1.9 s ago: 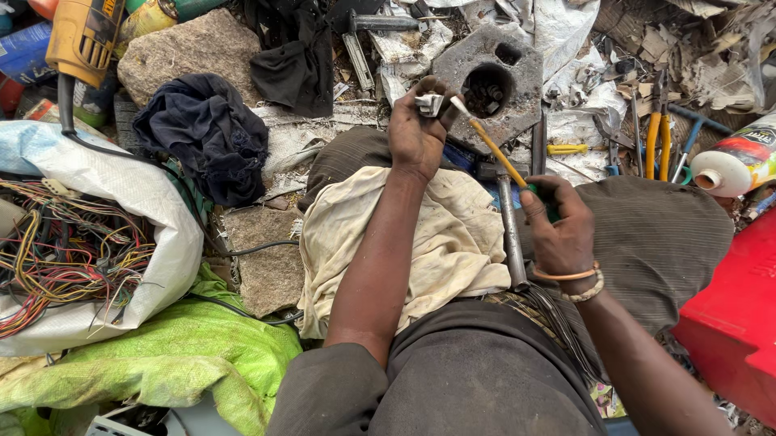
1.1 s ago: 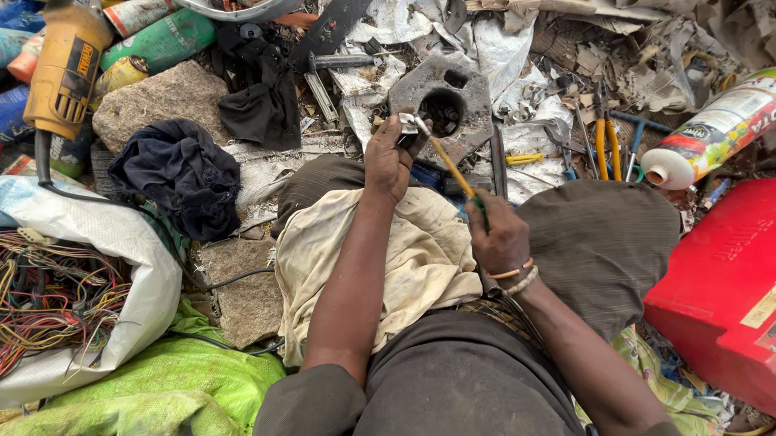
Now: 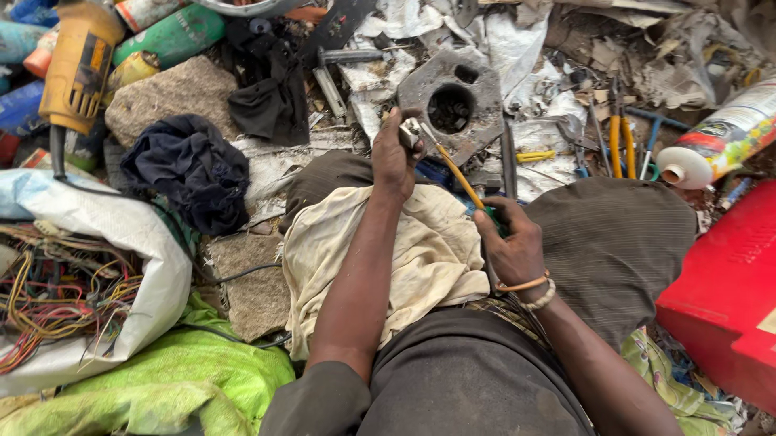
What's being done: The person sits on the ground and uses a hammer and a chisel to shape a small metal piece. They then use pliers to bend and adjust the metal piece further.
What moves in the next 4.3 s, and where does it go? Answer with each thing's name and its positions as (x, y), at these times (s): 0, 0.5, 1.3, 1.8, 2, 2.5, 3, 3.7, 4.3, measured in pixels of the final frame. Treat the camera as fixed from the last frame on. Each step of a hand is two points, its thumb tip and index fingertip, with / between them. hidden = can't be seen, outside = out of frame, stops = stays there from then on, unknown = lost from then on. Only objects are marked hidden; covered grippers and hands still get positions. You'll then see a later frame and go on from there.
yellow-shafted screwdriver with green handle: (466, 185) (464, 189) (491, 187) (487, 183) (485, 177) (495, 178) (469, 194) (472, 189) (483, 182)
small silvery metal piece: (410, 132) (410, 136) (422, 147) (420, 149) (421, 150) (418, 145) (415, 139) (422, 135) (425, 134)
left hand: (392, 109)/(415, 110) (392, 108)/(417, 127) (411, 115)/(438, 145) (414, 113)/(424, 136) (422, 118)/(426, 141) (412, 116)/(431, 137) (404, 118)/(424, 122) (413, 117)/(429, 116) (421, 115)/(433, 118)
right hand: (476, 213)/(484, 200) (480, 219)/(488, 203) (513, 213)/(517, 191) (506, 206)/(505, 187) (511, 200)/(507, 177) (512, 201)/(514, 185) (486, 226)/(491, 206) (487, 220)/(490, 203) (512, 211)/(506, 204)

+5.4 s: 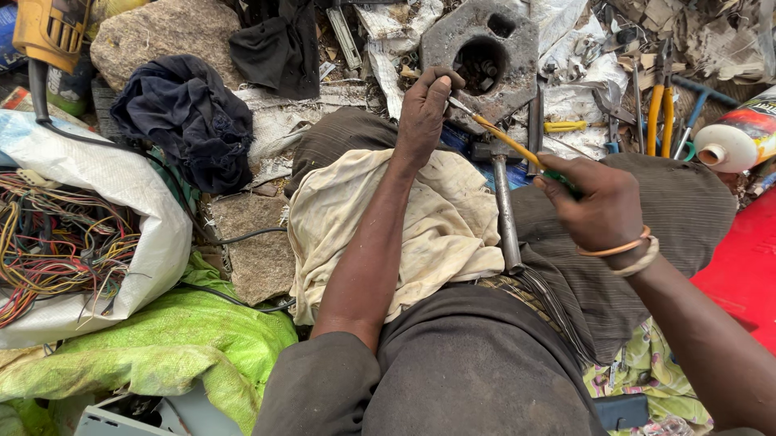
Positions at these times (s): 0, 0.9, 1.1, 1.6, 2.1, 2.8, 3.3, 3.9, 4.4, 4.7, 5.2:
right hand: (539, 182)/(541, 156) (533, 174)/(530, 171) (537, 174)/(545, 156) (547, 165)/(546, 157) (550, 163)/(549, 158) (545, 171)/(530, 178) (545, 172)/(531, 172) (553, 173)/(540, 178) (559, 175)/(545, 183) (530, 182)/(544, 166) (540, 167)/(552, 151)

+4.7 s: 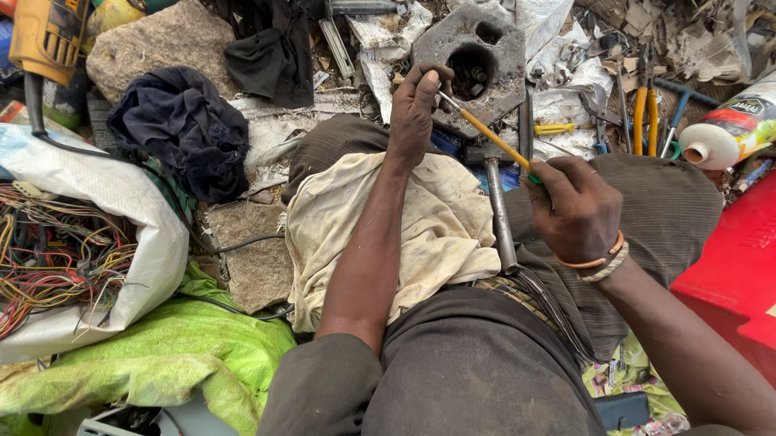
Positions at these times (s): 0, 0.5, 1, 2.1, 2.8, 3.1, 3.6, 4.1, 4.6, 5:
right hand: (522, 184)/(535, 168) (530, 168)/(542, 153) (538, 153)/(543, 134) (527, 176)/(530, 165) (528, 175)/(522, 175) (527, 172)/(521, 170) (527, 173)/(526, 167) (529, 175)/(519, 187) (532, 170)/(524, 180) (536, 165)/(530, 158)

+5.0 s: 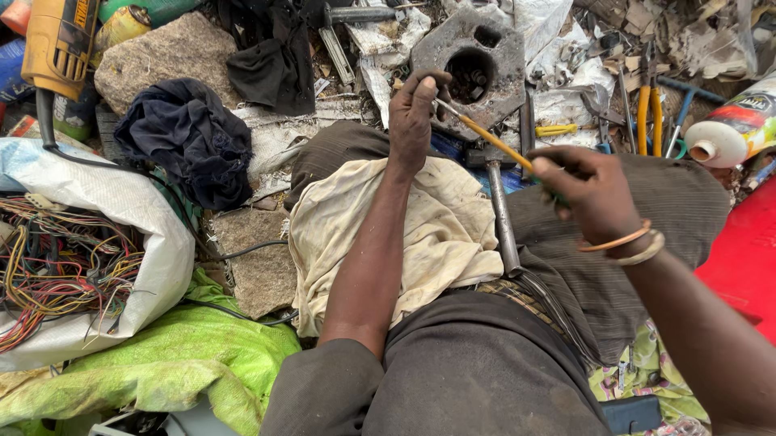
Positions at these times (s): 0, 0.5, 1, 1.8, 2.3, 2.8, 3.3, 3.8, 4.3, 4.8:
yellow-shafted screwdriver with green handle: (501, 145) (511, 140) (510, 141) (562, 162) (586, 117) (575, 115) (560, 97) (558, 103) (552, 133) (549, 108)
small silvery metal piece: (434, 104) (435, 102) (436, 103) (482, 135) (538, 154) hidden hidden hidden (499, 131) hidden
left hand: (428, 79)/(448, 79) (432, 79)/(450, 76) (432, 80)/(450, 81) (480, 120)/(494, 114) (544, 135)/(548, 129) (557, 131)/(552, 113) (564, 111)/(552, 104) (516, 105)/(520, 108) (504, 98)/(523, 114) (515, 107)/(509, 99)
right hand: (538, 165)/(533, 157) (549, 145)/(538, 163) (540, 158)/(538, 154) (529, 179)/(527, 174) (559, 171)/(561, 157) (563, 155)/(561, 139) (543, 137)/(539, 128) (534, 126)/(526, 124) (522, 147)/(518, 151) (515, 124)/(508, 134)

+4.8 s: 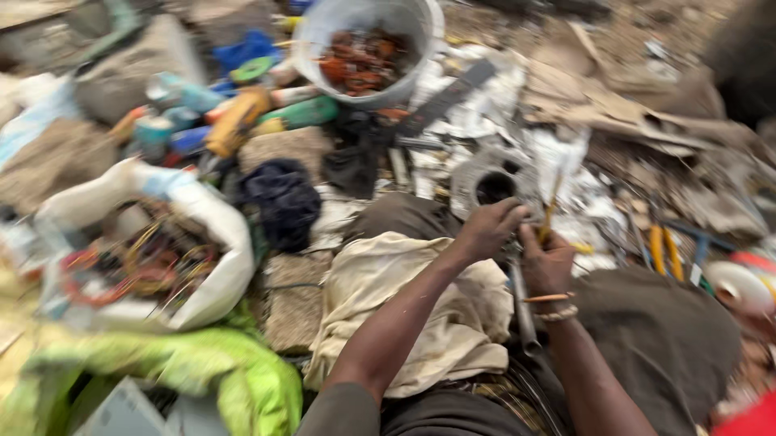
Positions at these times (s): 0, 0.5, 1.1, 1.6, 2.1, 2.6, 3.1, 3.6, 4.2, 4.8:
yellow-shafted screwdriver with green handle: (549, 212) (523, 216) (528, 233) (519, 231) (542, 238) outside (693, 277) (536, 228) (544, 233) (534, 221)
left hand: (524, 210)/(522, 208) (504, 217)/(501, 225) (519, 236)/(517, 226) (516, 234)/(514, 230) (513, 227)/(517, 234) (515, 232)/(515, 233) stops
right hand: (524, 221)/(520, 229) (502, 240)/(507, 239) (519, 249)/(521, 252) (515, 251)/(522, 253) (529, 246)/(529, 241) outside (686, 267)/(668, 270) (525, 245)/(531, 246) stops

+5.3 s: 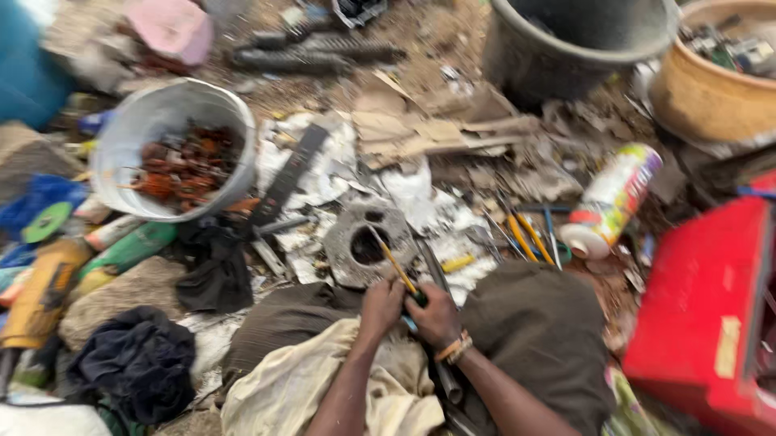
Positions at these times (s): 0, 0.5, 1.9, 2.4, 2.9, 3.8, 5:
yellow-shafted screwdriver with green handle: (399, 268) (395, 268) (407, 269) (419, 260) (415, 257) (397, 266) (402, 277)

